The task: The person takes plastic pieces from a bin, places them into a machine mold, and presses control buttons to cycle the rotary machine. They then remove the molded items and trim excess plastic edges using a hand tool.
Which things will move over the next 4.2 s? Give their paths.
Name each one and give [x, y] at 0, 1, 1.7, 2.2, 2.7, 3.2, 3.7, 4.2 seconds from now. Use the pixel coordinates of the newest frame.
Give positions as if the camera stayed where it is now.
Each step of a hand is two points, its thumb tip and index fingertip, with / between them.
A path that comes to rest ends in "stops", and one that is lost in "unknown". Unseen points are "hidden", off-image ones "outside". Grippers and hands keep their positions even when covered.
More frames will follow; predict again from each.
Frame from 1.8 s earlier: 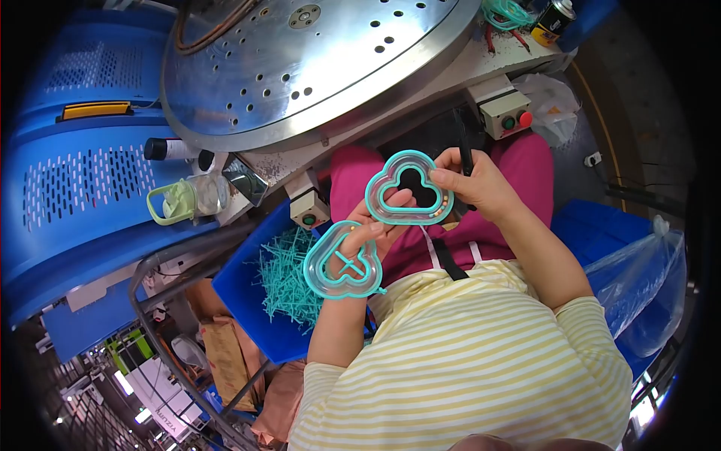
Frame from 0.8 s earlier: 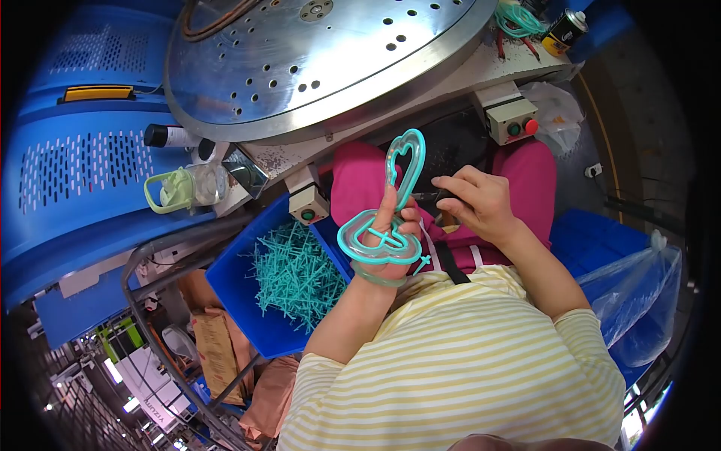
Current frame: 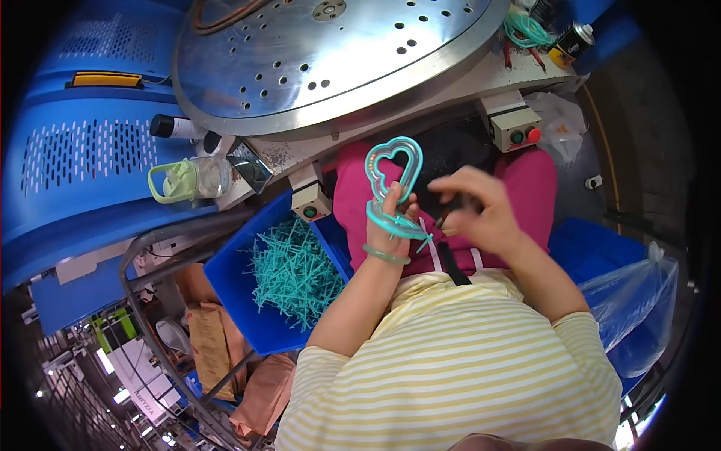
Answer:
teal cloud-shaped rattle ring: [394, 170] [380, 249] [397, 253] [416, 262] [295, 303] [393, 256] stops
teal cloud-shaped rattle ring: [397, 222] [430, 210] [447, 177] [430, 181] [426, 190] [412, 195] [428, 197] [429, 212]
black trimming knife: [456, 204] [473, 167] [515, 159] [497, 164] [483, 157] [475, 164] [481, 166] [473, 170]
small teal cross-shaped sprue: [424, 239] [443, 219] [465, 222] [463, 223] hidden hidden hidden hidden
left hand: [397, 184]/[401, 185] [425, 216]/[438, 204] [430, 213]/[436, 212] [456, 223]/[457, 219] [281, 279]/[280, 263] [398, 226]/[397, 209] [398, 211]/[409, 211] [418, 216]/[419, 218]
right hand: [435, 223]/[434, 190] [455, 179]/[448, 194] [487, 160]/[474, 175] [465, 168]/[459, 184] [452, 168]/[453, 188] [454, 167]/[451, 194] [456, 180]/[455, 193] [453, 179]/[448, 192]

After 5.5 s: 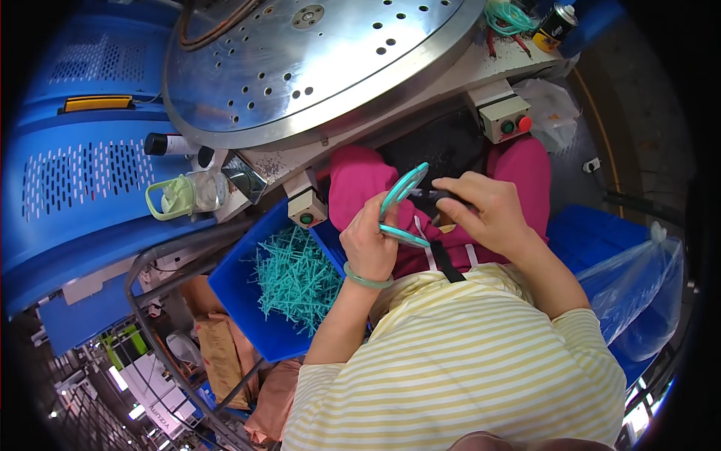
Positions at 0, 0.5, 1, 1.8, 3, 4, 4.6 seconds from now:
teal cloud-shaped rattle ring: [404, 236] [405, 238] [401, 242] [321, 363] hidden hidden hidden
teal cloud-shaped rattle ring: [403, 189] [404, 191] [406, 199] [326, 363] hidden hidden hidden
black trimming knife: [434, 195] [430, 198] [438, 202] [398, 188] [598, 361] [582, 321] hidden
left hand: [395, 207]/[388, 196] [392, 213]/[388, 199] [399, 210]/[396, 202] [326, 364]/[314, 361] [427, 204]/[423, 200] [445, 220]/[441, 215] [451, 220]/[446, 216]
right hand: [447, 202]/[444, 182] [443, 209]/[445, 190] [419, 232]/[412, 171] [385, 208]/[379, 193] [604, 353]/[600, 351] [574, 322]/[576, 323] [600, 263]/[600, 269]

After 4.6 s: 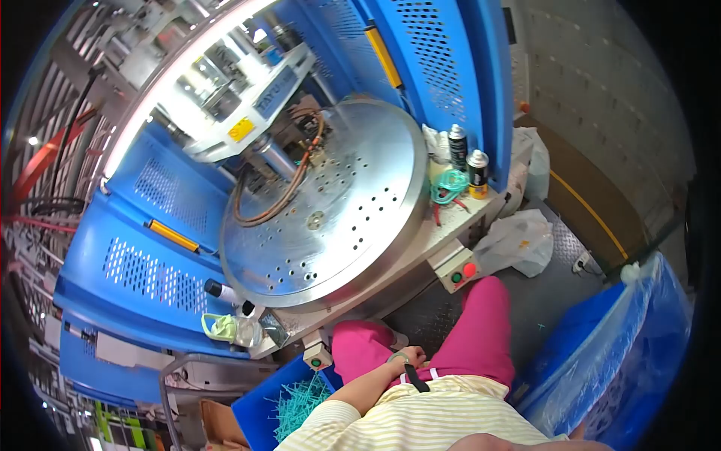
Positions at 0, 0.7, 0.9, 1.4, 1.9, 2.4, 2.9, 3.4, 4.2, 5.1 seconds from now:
black trimming knife: hidden hidden hidden [425, 306] [422, 326] [431, 312] [435, 317] stops
clear plastic ring insert: hidden hidden hidden [403, 313] [407, 335] [413, 323] [416, 323] stops
clear plastic ring insert: hidden hidden hidden [395, 328] [407, 344] [413, 331] [416, 331] [420, 328] stops
left hand: [424, 357]/[422, 356] [420, 347]/[419, 345] [420, 343]/[420, 344] [369, 326]/[398, 321] [402, 335]/[406, 334] [355, 391]/[362, 367] [355, 406]/[379, 382] stops
right hand: [598, 341]/[602, 347] [648, 369]/[649, 376] unknown

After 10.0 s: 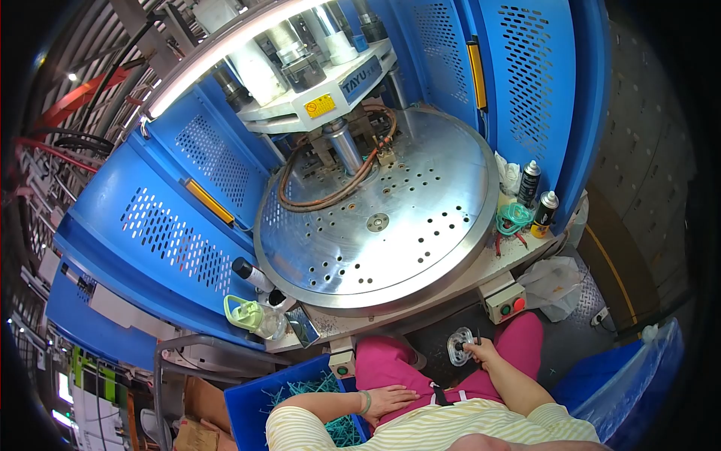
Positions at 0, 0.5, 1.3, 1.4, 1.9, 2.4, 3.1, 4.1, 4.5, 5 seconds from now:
black trimming knife: [478, 337] [477, 337] [476, 337] [478, 339] hidden hidden [514, 314] [491, 226] [485, 213] [470, 218]
clear plastic ring insert: [461, 343] [461, 344] [461, 346] [462, 344] hidden hidden [491, 317] [467, 233] [462, 220] [449, 234]
clear plastic ring insert: [458, 351] [458, 351] [457, 352] [459, 353] hidden hidden [487, 326] [464, 238] [459, 225] [452, 242]
left hand: [380, 428]/[410, 403] [382, 428]/[411, 402] [445, 374]/[461, 329] [355, 408]/[402, 317] [243, 428]/[259, 267] [230, 440]/[253, 261] [317, 155]/[320, 153] [307, 89]/[307, 88] [299, 100]/[300, 98] [257, 217]/[264, 219]

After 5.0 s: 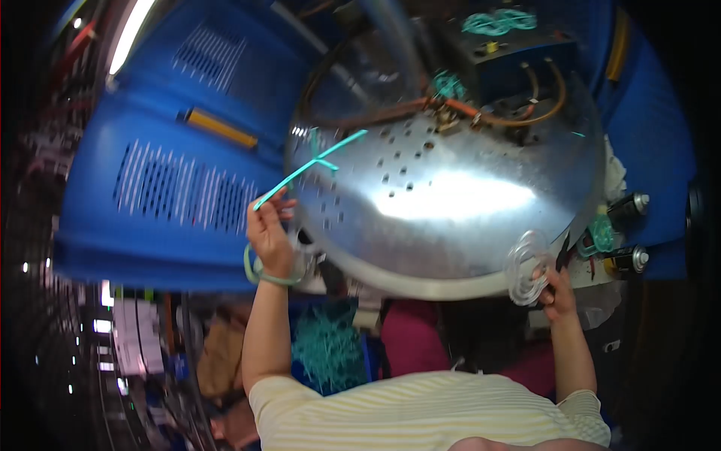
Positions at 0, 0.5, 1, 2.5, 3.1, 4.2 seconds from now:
black trimming knife: [561, 257] [507, 361] [499, 372] [563, 345] [540, 330] [446, 96]
clear plastic ring insert: [530, 262] [480, 360] [464, 373] [524, 333] [491, 317] [420, 121]
clear plastic ring insert: [527, 275] [488, 358] [464, 370] [511, 331] [488, 328] [374, 172]
long teal plastic runner: [313, 163] [276, 368] hidden hidden hidden hidden
joined pair of teal rattle rings: [499, 21] [499, 21] [499, 21] [413, 142] [442, 330] [360, 179]
left hand: [265, 203]/[276, 197] [278, 370]/[278, 369] [328, 322]/[318, 306] [399, 150]/[390, 123] [456, 327]/[464, 291] [356, 168]/[366, 147]
right hand: [549, 271]/[539, 265] [496, 370]/[492, 359] [483, 387]/[478, 377] [537, 355]/[534, 332] [498, 352]/[504, 313] [435, 117]/[438, 103]

